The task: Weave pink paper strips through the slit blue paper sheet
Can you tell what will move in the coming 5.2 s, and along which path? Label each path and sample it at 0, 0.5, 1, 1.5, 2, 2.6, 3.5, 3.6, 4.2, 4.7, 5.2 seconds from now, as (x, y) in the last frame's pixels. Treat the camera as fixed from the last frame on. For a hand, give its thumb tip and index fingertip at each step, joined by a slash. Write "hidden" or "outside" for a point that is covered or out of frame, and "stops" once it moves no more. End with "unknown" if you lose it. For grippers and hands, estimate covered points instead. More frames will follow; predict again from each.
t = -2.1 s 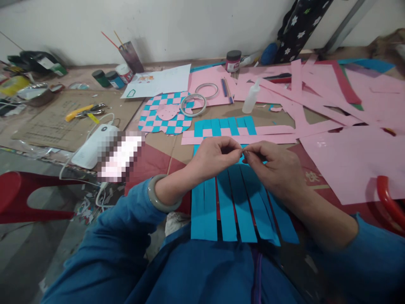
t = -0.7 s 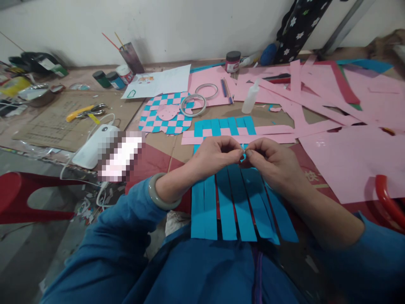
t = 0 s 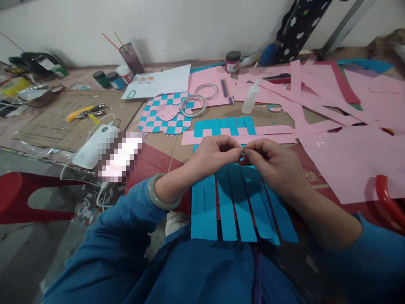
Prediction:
left hand: (240, 152)/(241, 154) (240, 153)/(242, 156) (240, 153)/(242, 157) (240, 154)/(240, 158) (245, 146)/(244, 143) (242, 146)/(239, 151) (241, 146)/(239, 150) (242, 145)/(240, 148) (243, 147)/(240, 150) (242, 150)/(243, 155) (242, 151)/(242, 155)
right hand: (245, 150)/(242, 155) (248, 153)/(245, 156) (248, 152)/(243, 155) (249, 154)/(245, 156) (243, 148)/(248, 153) (242, 149)/(244, 147) (244, 149)/(246, 153) (243, 147)/(247, 153) (245, 144)/(249, 150) (244, 148)/(245, 152) (244, 149)/(244, 152)

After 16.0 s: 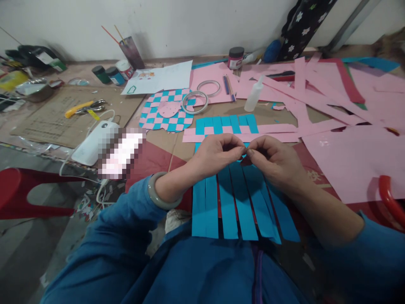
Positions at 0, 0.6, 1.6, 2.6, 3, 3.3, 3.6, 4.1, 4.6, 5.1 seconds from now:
small piece of white double-sided tape: (246, 150) (246, 150) (243, 150) (245, 143) (243, 143) (246, 142) (261, 167) (248, 211) (257, 232) (256, 246)
left hand: (244, 149)/(243, 152) (244, 150)/(243, 153) (241, 150)/(241, 153) (242, 144)/(249, 146) (245, 141)/(243, 146) (248, 140)/(244, 141) (245, 185)/(244, 173) (245, 228)/(248, 214) (254, 253)/(257, 233) (250, 253)/(254, 240)
right hand: (243, 151)/(248, 154) (247, 150)/(247, 153) (247, 150)/(244, 154) (250, 145)/(244, 145) (242, 148)/(240, 148) (245, 148)/(250, 153) (257, 172)/(266, 184) (245, 219)/(240, 215) (256, 244)/(247, 235) (255, 251)/(253, 249)

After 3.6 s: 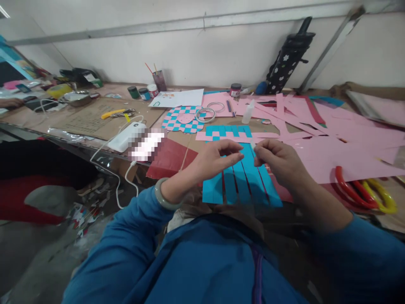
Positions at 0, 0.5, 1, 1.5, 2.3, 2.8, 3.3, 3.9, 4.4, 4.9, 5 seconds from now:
small piece of white double-sided tape: (253, 146) (245, 177) (252, 193) (251, 193) (250, 125) (246, 132) (247, 130) (247, 135) stops
left hand: (243, 154)/(242, 151) (243, 187)/(246, 180) (250, 206)/(252, 196) (247, 194)/(250, 191) (247, 126)/(249, 129) (243, 130)/(247, 132) (239, 127)/(244, 128) (243, 135)/(246, 140) stops
right hand: (251, 149)/(257, 158) (244, 181)/(240, 182) (251, 199)/(245, 198) (250, 196)/(249, 200) (250, 127)/(248, 132) (247, 131)/(243, 134) (251, 132)/(249, 135) (248, 136)/(244, 138) stops

